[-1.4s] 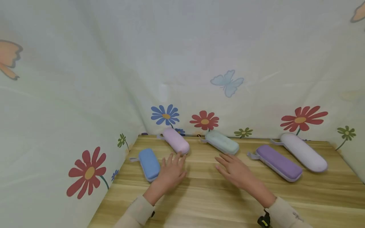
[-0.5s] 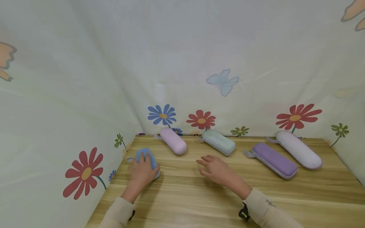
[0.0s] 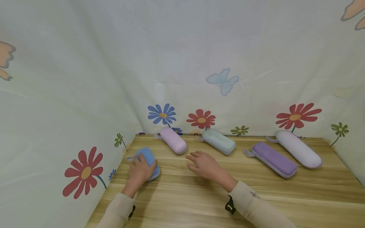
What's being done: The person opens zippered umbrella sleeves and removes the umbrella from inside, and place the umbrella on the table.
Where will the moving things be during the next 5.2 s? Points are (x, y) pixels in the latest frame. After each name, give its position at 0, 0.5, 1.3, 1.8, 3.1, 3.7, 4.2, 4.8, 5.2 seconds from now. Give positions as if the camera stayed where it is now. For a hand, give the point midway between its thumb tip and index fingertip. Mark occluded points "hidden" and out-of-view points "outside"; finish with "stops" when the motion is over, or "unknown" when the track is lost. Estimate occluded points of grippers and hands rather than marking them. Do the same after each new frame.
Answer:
blue zippered umbrella case: (148, 163) (148, 164) (149, 163) (152, 164) (186, 172) stops
left hand: (145, 156) (146, 156) (148, 157) (150, 161) (187, 170) (182, 166) unknown
right hand: (184, 160) (179, 158) (179, 158) (179, 158) (200, 161) (196, 160) (195, 163) (197, 162) (202, 163)

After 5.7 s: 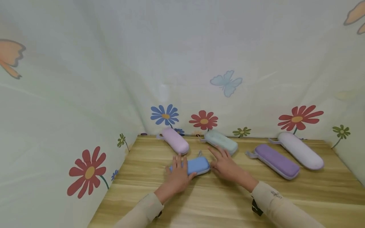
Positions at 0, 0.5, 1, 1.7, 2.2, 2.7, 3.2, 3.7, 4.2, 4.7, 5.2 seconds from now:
blue zippered umbrella case: (190, 168) (192, 167) (199, 167) (204, 168) (205, 169) (207, 173) stops
left hand: (187, 163) (187, 173) (199, 173) (202, 173) (210, 173) (202, 174) (203, 173) (204, 169) (204, 175) stops
right hand: (208, 167) (208, 159) (207, 165) (209, 160) (214, 172) (220, 166) (219, 160) (222, 163) (222, 162) (222, 163) (218, 167)

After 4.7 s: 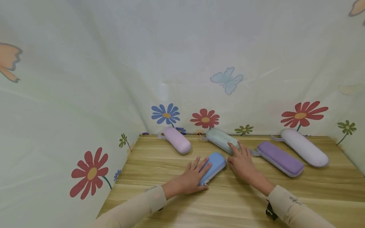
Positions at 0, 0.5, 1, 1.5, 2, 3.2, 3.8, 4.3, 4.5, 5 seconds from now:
right hand: (224, 161) (220, 166) (215, 170) (207, 178) (207, 178) (223, 152) (220, 152) unknown

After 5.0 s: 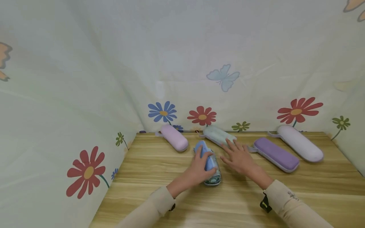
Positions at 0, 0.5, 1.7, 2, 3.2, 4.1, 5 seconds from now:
folded light teal umbrella: (213, 174) (213, 174) (213, 174) (213, 174) (213, 174) (210, 166) (213, 166)
left hand: (211, 158) (195, 159) (188, 174) (188, 174) (188, 171) unknown

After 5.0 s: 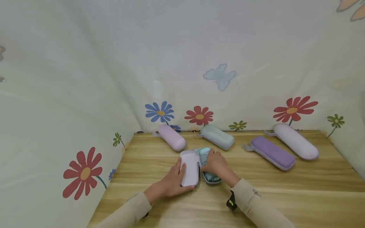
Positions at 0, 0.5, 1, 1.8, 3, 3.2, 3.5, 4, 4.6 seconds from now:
blue zippered umbrella case: (200, 167) (200, 167) (198, 165) (199, 161) (202, 162) (199, 165) (182, 173) (153, 169) (144, 144)
folded light teal umbrella: (210, 165) (214, 164) (230, 163) (226, 203) (220, 207) (210, 213) (185, 222) (155, 211) (144, 174)
left hand: (186, 172) (186, 173) (186, 172) (190, 169) (216, 182) (210, 188) (190, 199) (162, 191) (149, 161)
right hand: (203, 160) (207, 157) (222, 157) (216, 191) (237, 154) (235, 154) (233, 154) stops

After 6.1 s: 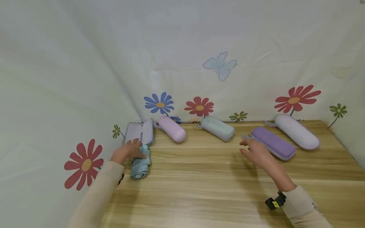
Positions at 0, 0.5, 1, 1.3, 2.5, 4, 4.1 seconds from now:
pink zippered umbrella case: (172, 129) (172, 129) (172, 129) (172, 129) (175, 133) (187, 147) (187, 146)
left hand: (142, 148) (167, 123) (172, 122) (173, 122) (176, 130) (180, 150) (180, 149)
right hand: (234, 146) (227, 144) (214, 137) (206, 135) (199, 131) (203, 132) (203, 132)

